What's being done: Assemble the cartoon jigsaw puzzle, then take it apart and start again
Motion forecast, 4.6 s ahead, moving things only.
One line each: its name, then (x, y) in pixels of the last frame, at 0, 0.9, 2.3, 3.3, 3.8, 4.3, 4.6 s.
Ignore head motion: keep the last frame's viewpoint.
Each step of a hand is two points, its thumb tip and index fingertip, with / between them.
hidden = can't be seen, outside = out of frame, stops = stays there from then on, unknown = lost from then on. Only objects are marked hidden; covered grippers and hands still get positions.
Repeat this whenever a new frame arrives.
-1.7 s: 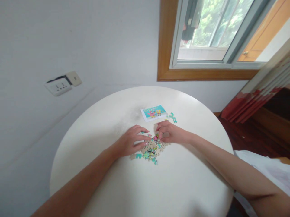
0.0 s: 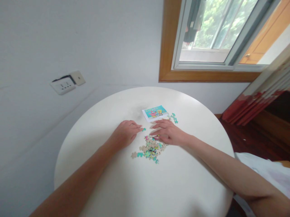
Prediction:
bright pink puzzle piece: (156, 137) (156, 137) (156, 137) (155, 137) (151, 132) (147, 127) (146, 128)
pink and teal puzzle piece: (146, 138) (146, 138) (146, 136) (140, 128) hidden hidden hidden
yellow patterned puzzle piece: hidden hidden (158, 135) (158, 135) (158, 135) (154, 135) (153, 133)
left hand: (135, 132)/(143, 131) (145, 131)/(144, 131) (146, 133)/(145, 125) (143, 128)/(144, 124) (145, 136)/(153, 131) (145, 135)/(152, 129) (145, 137)/(153, 131)
right hand: (158, 138)/(151, 135) (155, 129)/(150, 129) (165, 131)/(158, 132) (160, 137)/(154, 135) (164, 128)/(154, 126) (164, 137)/(156, 134) (163, 133)/(154, 128)

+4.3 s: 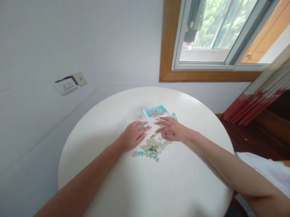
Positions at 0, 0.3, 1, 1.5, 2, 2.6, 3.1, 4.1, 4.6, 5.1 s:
dark magenta puzzle piece: (163, 131) (163, 131) (163, 132) (157, 129) (152, 127) stops
yellow patterned puzzle piece: (155, 134) (153, 132) (149, 130) (147, 129) (146, 128) (146, 128) (146, 128) (146, 128) hidden hidden
right hand: (164, 136)/(156, 134) (164, 133)/(155, 127) (171, 132)/(162, 132) (159, 136)/(151, 129) (165, 130)/(155, 127) (158, 137)/(149, 133) (167, 139)/(160, 138) (174, 120)/(174, 121) (174, 121)/(173, 119) (170, 137)/(167, 137)

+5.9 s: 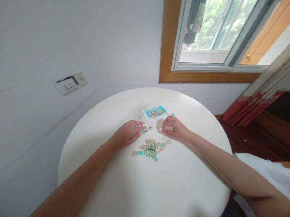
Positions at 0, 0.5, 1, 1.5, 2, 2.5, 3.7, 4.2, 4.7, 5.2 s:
light teal puzzle piece: (160, 131) (158, 132) (158, 132) (169, 122) hidden hidden hidden hidden hidden hidden
blue patterned puzzle piece: hidden hidden hidden hidden (168, 141) (167, 140) (154, 129) (151, 131) hidden hidden
green patterned puzzle piece: hidden hidden hidden hidden hidden hidden hidden (165, 143) (164, 137) (151, 130)
left hand: (141, 133)/(147, 129) (140, 133)/(147, 129) (140, 133)/(147, 130) (140, 133)/(147, 130) (140, 133)/(147, 130) (140, 133)/(147, 130) (145, 137)/(152, 132) (146, 138)/(153, 131) (141, 132)/(147, 126) (142, 132)/(149, 127)
right hand: (163, 131)/(162, 131) (166, 132)/(158, 131) (171, 125)/(164, 123) (170, 126)/(165, 122) (170, 126)/(166, 124) (171, 143)/(169, 141) (164, 131)/(157, 129) (166, 139)/(162, 136) (167, 137)/(166, 137) (160, 128)/(154, 128)

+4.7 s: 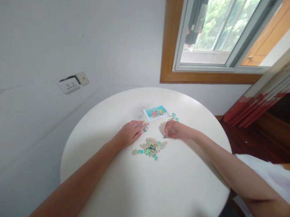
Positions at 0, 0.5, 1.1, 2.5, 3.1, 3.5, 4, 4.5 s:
green patterned puzzle piece: (165, 136) (152, 130) hidden hidden hidden hidden hidden hidden
pale green puzzle piece: hidden (166, 143) (165, 142) (151, 130) (146, 127) hidden hidden hidden
turquoise puzzle piece: hidden hidden hidden (164, 146) (164, 139) (157, 129) (151, 129) (149, 128)
left hand: (142, 132)/(148, 126) (142, 132)/(149, 127) (141, 132)/(146, 127) (145, 135)/(151, 131) (139, 128)/(145, 124) (144, 133)/(151, 128) (146, 134)/(151, 129) (140, 129)/(144, 125)
right hand: (167, 136)/(167, 136) (160, 128)/(155, 128) (169, 144)/(165, 140) (168, 140)/(163, 139) (167, 139)/(166, 139) (162, 127)/(157, 127) (162, 135)/(158, 135) (156, 145)/(155, 143)

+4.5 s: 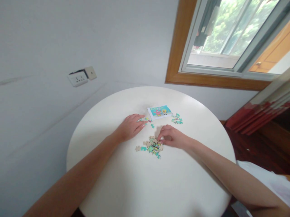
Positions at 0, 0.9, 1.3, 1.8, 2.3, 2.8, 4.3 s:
teal patterned puzzle piece: (159, 140) (179, 119) hidden hidden hidden hidden hidden
multicolored puzzle piece: hidden hidden hidden (153, 140) (152, 137) (152, 131) hidden
left hand: (143, 126)/(148, 123) (143, 125)/(148, 123) (144, 126)/(148, 123) (144, 126)/(149, 124) (148, 137)/(152, 133) (149, 131)/(150, 131) (141, 123)/(141, 123)
right hand: (159, 143)/(158, 141) (183, 119)/(178, 119) (163, 135)/(158, 135) (158, 145)/(154, 143) (157, 139)/(153, 140) (159, 133)/(153, 132) (178, 114)/(178, 118)

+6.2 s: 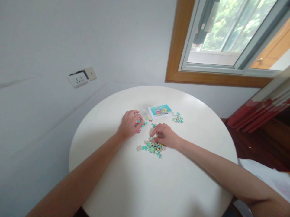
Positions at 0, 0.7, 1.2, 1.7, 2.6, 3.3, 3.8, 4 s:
teal patterned puzzle piece: (152, 138) (175, 116) (177, 114) hidden hidden hidden hidden hidden
teal patterned puzzle piece: hidden hidden (149, 141) (151, 132) (181, 118) hidden hidden hidden
cardboard-backed puzzle piece: hidden hidden hidden hidden (149, 138) (149, 133) (155, 130) (155, 130)
left hand: (142, 121)/(142, 120) (148, 144)/(149, 139) (149, 144)/(148, 141) (151, 130)/(149, 133) (148, 138)/(148, 136) (144, 132)/(145, 133) (152, 133)/(153, 134) (153, 132)/(155, 133)
right hand: (153, 140)/(152, 137) (177, 117)/(176, 117) (178, 114)/(177, 114) (154, 135)/(154, 135) (180, 117)/(181, 118) (156, 135)/(153, 133) (159, 132)/(157, 130) (159, 133)/(158, 133)

